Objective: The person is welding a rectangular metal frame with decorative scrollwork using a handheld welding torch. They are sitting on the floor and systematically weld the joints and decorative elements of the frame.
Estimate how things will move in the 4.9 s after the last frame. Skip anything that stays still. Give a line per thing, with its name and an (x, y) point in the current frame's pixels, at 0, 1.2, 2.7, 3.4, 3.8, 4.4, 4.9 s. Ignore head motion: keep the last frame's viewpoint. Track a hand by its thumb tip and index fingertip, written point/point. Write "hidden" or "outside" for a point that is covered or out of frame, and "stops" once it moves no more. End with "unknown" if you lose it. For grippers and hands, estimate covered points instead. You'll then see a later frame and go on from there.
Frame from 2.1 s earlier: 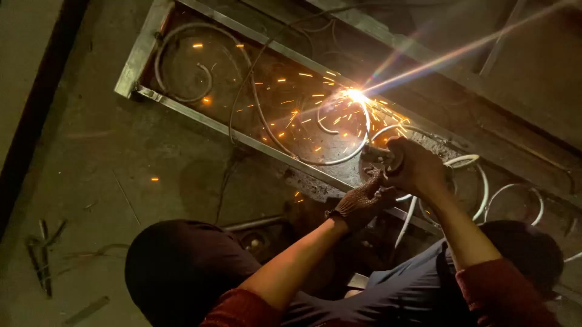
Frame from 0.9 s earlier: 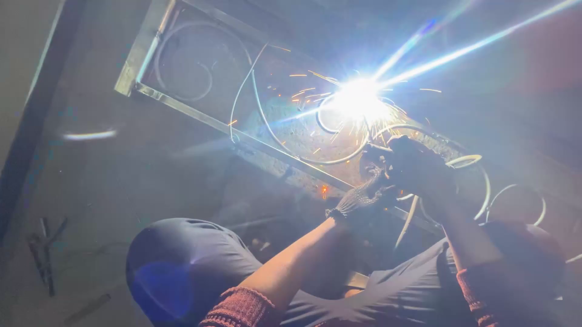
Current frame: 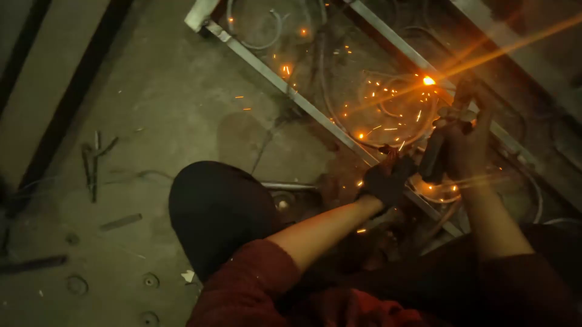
black welding electrode holder: (443, 141) hidden (418, 141) (413, 137) (414, 138) (409, 133) (397, 137)
left hand: (410, 163)/(407, 158) (295, 121)/(269, 120) (390, 152)/(385, 149) (399, 143)/(406, 137) (399, 144)/(404, 136) (393, 142)/(399, 134) (391, 146)/(399, 140)
right hand: (448, 124)/(471, 96) (383, 137)/(396, 114) (399, 147)/(442, 106) (401, 149)/(434, 105) (398, 149)/(433, 108) (397, 142)/(429, 103) (391, 147)/(419, 111)

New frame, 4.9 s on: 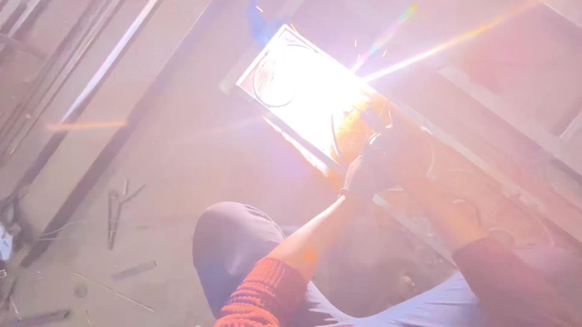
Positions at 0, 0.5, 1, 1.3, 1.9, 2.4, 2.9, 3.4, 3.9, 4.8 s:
black welding electrode holder: (382, 138) (377, 148) (385, 123) (386, 129) (383, 123) (385, 125) (405, 119) (421, 112) (426, 93) (420, 64)
left hand: (376, 147)/(387, 142) (380, 143)/(397, 141) (372, 131)/(382, 126) (372, 130)/(389, 126) (373, 127)/(385, 122) (370, 126)/(388, 122) (374, 127)/(389, 130) (406, 138)/(406, 130) (395, 140)/(395, 134) (376, 162)/(355, 141)
right hand: (377, 149)/(399, 110) (376, 157)/(392, 116) (376, 131)/(398, 93) (377, 134)/(400, 98) (369, 133)/(398, 97) (368, 135)/(399, 100) (382, 125)/(433, 94) (397, 137)/(439, 105) (404, 131)/(449, 90) (394, 83)/(424, 50)

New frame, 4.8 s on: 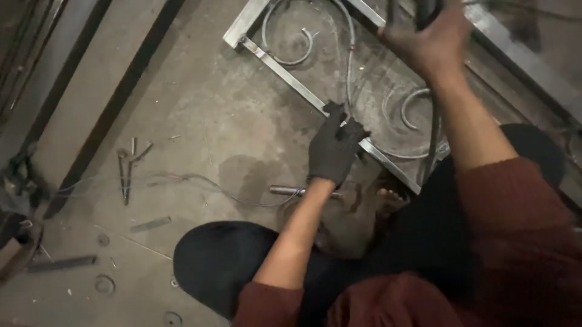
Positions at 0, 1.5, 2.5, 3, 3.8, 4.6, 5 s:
black welding electrode holder: (420, 13) (333, 70) (320, 77) (319, 76) (319, 73) stops
left hand: (365, 132)/(345, 110) (317, 103)/(333, 104) (317, 106)/(339, 102) (319, 109)/(339, 98) (324, 105)/(339, 99) (328, 106)/(338, 101) (329, 109)/(335, 105)
right hand: (389, 39)/outside (326, 100)/(343, 41) (329, 105)/(332, 79) (330, 108)/(328, 76) (327, 106)/(331, 76) stops

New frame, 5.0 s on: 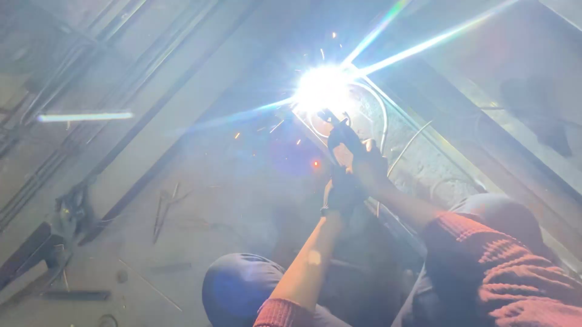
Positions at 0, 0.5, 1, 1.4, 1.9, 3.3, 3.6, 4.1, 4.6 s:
black welding electrode holder: (345, 141) (345, 141) (345, 140) (347, 142) (348, 144) (386, 144) (385, 142) (385, 144) (392, 140)
left hand: (348, 171)/(355, 170) (360, 174)/(358, 170) (352, 172)/(356, 173) (354, 173)/(356, 173) (352, 173)/(360, 173) (386, 195)/(377, 191) (384, 196)/(375, 193) (380, 197)/(377, 195) (378, 206)/(379, 201)
right hand: (349, 168)/(354, 148) (350, 168)/(352, 145) (349, 169)/(353, 145) (347, 165)/(354, 146) (349, 168)/(354, 147) (382, 174)/(389, 127) (380, 173)/(393, 131) (380, 176)/(390, 134) (377, 166)/(404, 124)

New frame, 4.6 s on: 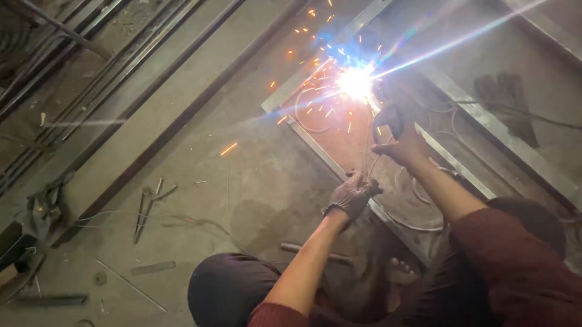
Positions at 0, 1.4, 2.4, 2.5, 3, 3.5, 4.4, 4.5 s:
black welding electrode holder: (387, 123) (383, 125) (361, 140) (358, 142) stops
left hand: (373, 190)/(374, 185) (368, 192)/(369, 187) (360, 169)/(361, 173) (357, 169)/(359, 174) (351, 166)/(361, 172) (351, 168)/(359, 170) (353, 163)/(361, 167) (354, 164)/(357, 165)
right hand: (372, 149)/(400, 105) (369, 148)/(394, 110) (349, 163)/(366, 127) (346, 163)/(364, 128) (345, 163)/(360, 130) stops

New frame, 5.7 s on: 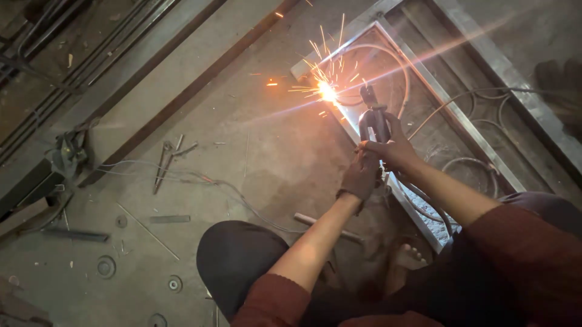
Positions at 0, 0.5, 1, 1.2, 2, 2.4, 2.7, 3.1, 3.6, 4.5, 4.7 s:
black welding electrode holder: (375, 124) (373, 100) (350, 103) (351, 104) (352, 108) (353, 104) (354, 106) (356, 101) (358, 103) (362, 97) (362, 97)
left hand: (372, 151)/(376, 152) (365, 135)/(376, 139) (346, 132)/(358, 125) (347, 131)/(359, 125) (347, 132)/(359, 129) (347, 131)/(365, 123) (348, 131)/(364, 121) (350, 122)/(365, 109) (348, 126)/(372, 120) (355, 126)/(376, 116) (359, 127)/(378, 117)
right hand: (365, 145)/(379, 114) (357, 131)/(382, 85) (350, 130)/(359, 87) (354, 131)/(360, 89) (347, 132)/(361, 90) (345, 134)/(359, 88) (347, 132)/(360, 86) (347, 128)/(361, 94) (346, 127)/(358, 94) (349, 127)/(364, 92) (349, 127)/(365, 92)

